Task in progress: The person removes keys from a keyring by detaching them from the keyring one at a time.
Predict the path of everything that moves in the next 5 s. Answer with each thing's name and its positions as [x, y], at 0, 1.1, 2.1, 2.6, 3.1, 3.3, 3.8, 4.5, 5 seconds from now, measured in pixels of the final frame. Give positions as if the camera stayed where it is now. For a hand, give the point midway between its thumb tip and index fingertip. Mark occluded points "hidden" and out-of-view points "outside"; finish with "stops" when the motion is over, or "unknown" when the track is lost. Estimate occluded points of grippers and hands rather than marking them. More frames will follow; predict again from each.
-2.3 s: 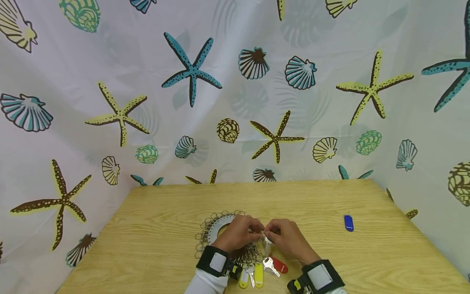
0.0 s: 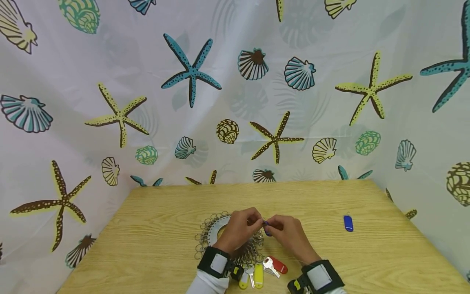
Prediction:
key with blue tag: [267, 229] [322, 220] [330, 222] stops
key with red tag: [275, 265] [275, 265] [275, 265] [275, 265] [275, 265] [275, 265] [281, 265] [271, 245] [265, 232]
left hand: [263, 218] [260, 217] [260, 216] [260, 216] [257, 217] [256, 219] [257, 222] [257, 224] [258, 229]
right hand: [264, 223] [322, 212] [333, 213] [293, 225] [262, 240] [263, 248] [268, 252] unknown

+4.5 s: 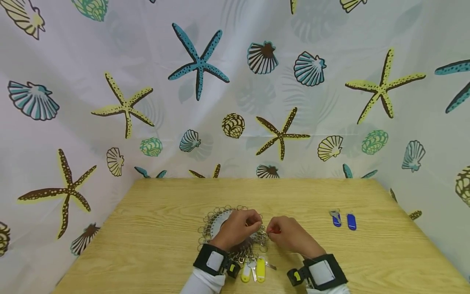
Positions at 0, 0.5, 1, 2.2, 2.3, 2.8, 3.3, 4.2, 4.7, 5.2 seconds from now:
key with red tag: [275, 241] [269, 228] [270, 227] [273, 228] stops

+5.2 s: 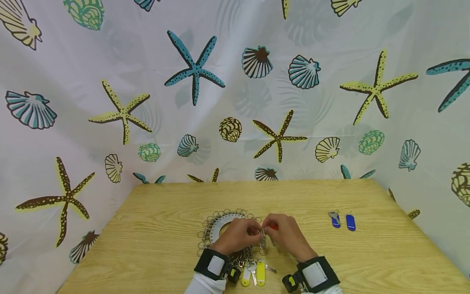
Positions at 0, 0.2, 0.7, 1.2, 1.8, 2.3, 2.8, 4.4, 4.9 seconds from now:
key with red tag: [272, 231] [272, 231] [272, 229] [272, 230] [272, 231] [271, 232] [272, 232] [270, 242] [271, 240]

